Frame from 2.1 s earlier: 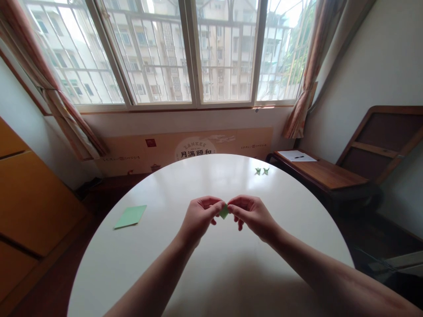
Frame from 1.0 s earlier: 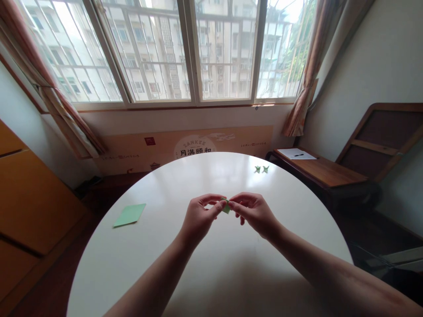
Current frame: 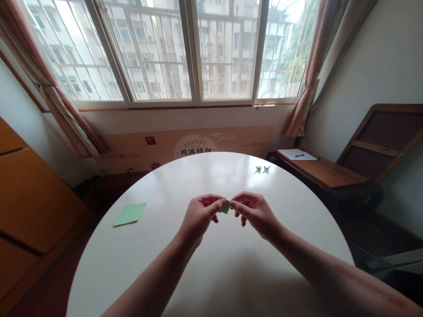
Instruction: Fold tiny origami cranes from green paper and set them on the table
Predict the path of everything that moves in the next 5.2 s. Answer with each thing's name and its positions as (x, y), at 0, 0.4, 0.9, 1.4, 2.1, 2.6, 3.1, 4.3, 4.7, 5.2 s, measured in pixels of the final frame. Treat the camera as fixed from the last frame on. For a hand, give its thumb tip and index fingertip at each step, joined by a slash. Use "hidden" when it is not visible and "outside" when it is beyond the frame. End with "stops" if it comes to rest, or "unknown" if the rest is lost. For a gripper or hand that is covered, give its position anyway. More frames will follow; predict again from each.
small folded green paper: (226, 207) (226, 208) (226, 209) (228, 203) (235, 206) (237, 210) (238, 212) (235, 210) (241, 205) (241, 205)
left hand: (227, 201)/(228, 203) (227, 200)/(229, 204) (227, 200)/(230, 205) (226, 201)/(228, 203) (229, 205)/(232, 210) (231, 206)/(233, 211) (234, 211)/(237, 212) (228, 206)/(230, 212) (231, 210)/(234, 218) (233, 209)/(235, 215)
right hand: (230, 204)/(230, 208) (231, 204)/(232, 208) (229, 204)/(230, 208) (231, 202)/(230, 203) (240, 204)/(238, 202) (240, 205)/(240, 209) (238, 206)/(239, 208) (234, 212)/(234, 212) (238, 202)/(241, 207) (238, 201)/(242, 209)

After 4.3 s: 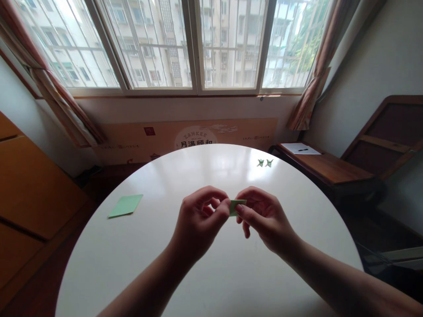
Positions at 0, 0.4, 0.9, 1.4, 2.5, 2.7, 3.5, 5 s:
small folded green paper: (236, 207) (243, 201) (243, 201) (238, 194) (236, 202) (236, 203) (240, 201) (240, 200)
left hand: (228, 202)/(230, 209) (232, 206)/(235, 215) (234, 205)/(236, 212) (233, 204)/(233, 211) (214, 183)/(217, 186) (216, 186)/(216, 190) (235, 210)/(238, 200) (231, 204)/(237, 202)
right hand: (235, 209)/(235, 208) (240, 198)/(243, 203) (240, 196)/(244, 206) (237, 199)/(235, 205) (234, 199)/(239, 189) (234, 198)/(237, 193) (245, 195)/(249, 196) (243, 199)/(242, 187)

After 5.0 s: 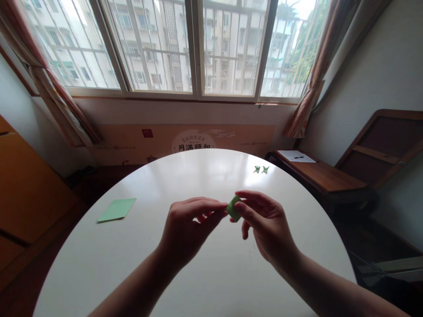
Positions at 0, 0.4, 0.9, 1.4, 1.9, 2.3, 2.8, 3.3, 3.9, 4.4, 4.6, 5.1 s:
left hand: (225, 212)/(230, 211) (222, 214)/(229, 212) (223, 214)/(229, 212) (222, 212)/(227, 212) (223, 213)/(228, 213) (223, 213)/(230, 215) (224, 214)/(230, 216) (223, 213)/(228, 215) (220, 212)/(225, 212) (222, 213)/(224, 220) (223, 210)/(224, 215) (222, 209)/(224, 216)
right hand: (237, 207)/(236, 195) (234, 205)/(234, 202) (236, 201)/(232, 204) (237, 199)/(228, 202) (228, 212)/(225, 205) (228, 216)/(232, 215) (229, 213)/(234, 214) (229, 212)/(233, 216) (231, 211)/(234, 215) (228, 212)/(230, 218) (230, 207)/(228, 214) (231, 205)/(228, 211)

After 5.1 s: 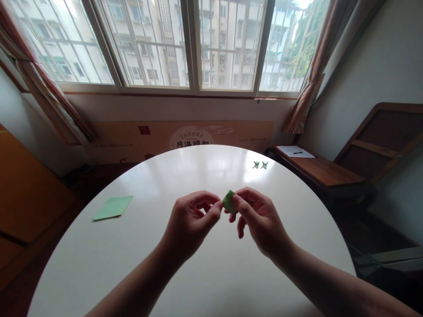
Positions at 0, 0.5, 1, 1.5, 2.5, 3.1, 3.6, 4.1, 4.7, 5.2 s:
small folded green paper: (229, 202) (235, 199) (232, 200) (231, 201) (229, 217) (226, 209) (225, 201) (223, 206) (220, 203) (220, 202)
left hand: (222, 204)/(224, 211) (226, 205)/(228, 211) (226, 204)/(229, 212) (224, 204)/(225, 210) (227, 209)/(227, 213) (209, 191)/(211, 196) (220, 201)/(221, 204) (223, 201)/(222, 206) (226, 204)/(222, 213) (221, 202)/(220, 207)
right hand: (231, 199)/(228, 206) (229, 205)/(230, 211) (235, 196)/(229, 208) (233, 199)/(231, 204) (229, 213)/(229, 214) (230, 203)/(230, 209) (230, 206)/(231, 203) (226, 208)/(226, 207) (224, 202)/(224, 208) (224, 203)/(226, 209)

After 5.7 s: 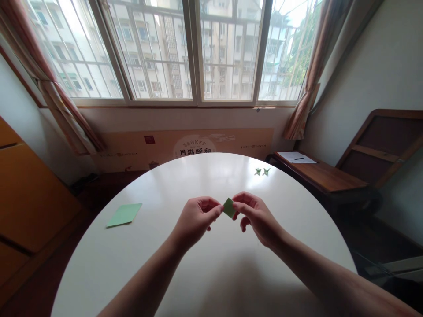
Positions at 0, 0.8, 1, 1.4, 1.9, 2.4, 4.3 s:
small folded green paper: (229, 208) (229, 224) (229, 224) (233, 214) (230, 211) (230, 220) (212, 204)
left hand: (224, 208)/(224, 213) (228, 217)/(227, 222) (228, 219)/(226, 221) (221, 216)/(220, 218) (227, 210)/(227, 217) (227, 213)/(229, 218) (209, 199)/(210, 200)
right hand: (232, 205)/(232, 206) (227, 215)/(227, 218) (227, 216)/(228, 218) (235, 204)/(236, 208) (232, 207)/(232, 209) (229, 214)/(230, 216) (264, 286)/(227, 289)

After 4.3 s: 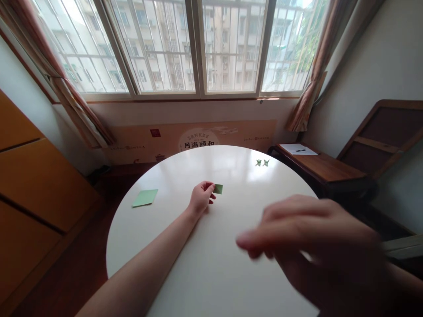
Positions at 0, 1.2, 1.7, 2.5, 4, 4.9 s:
small folded green paper: (218, 188) (225, 188) (225, 190) (224, 189) (225, 188) (223, 195)
left hand: (216, 184)/(216, 185) (223, 185)/(225, 193) (224, 188)/(224, 190) (223, 187)/(223, 185) (224, 187)/(226, 190) (225, 193)/(224, 197)
right hand: (251, 217)/(232, 213) (226, 189)/(230, 196) (225, 187)/(227, 187) (227, 190)/(227, 187) (228, 190)/(227, 189) (224, 193)/(226, 195)

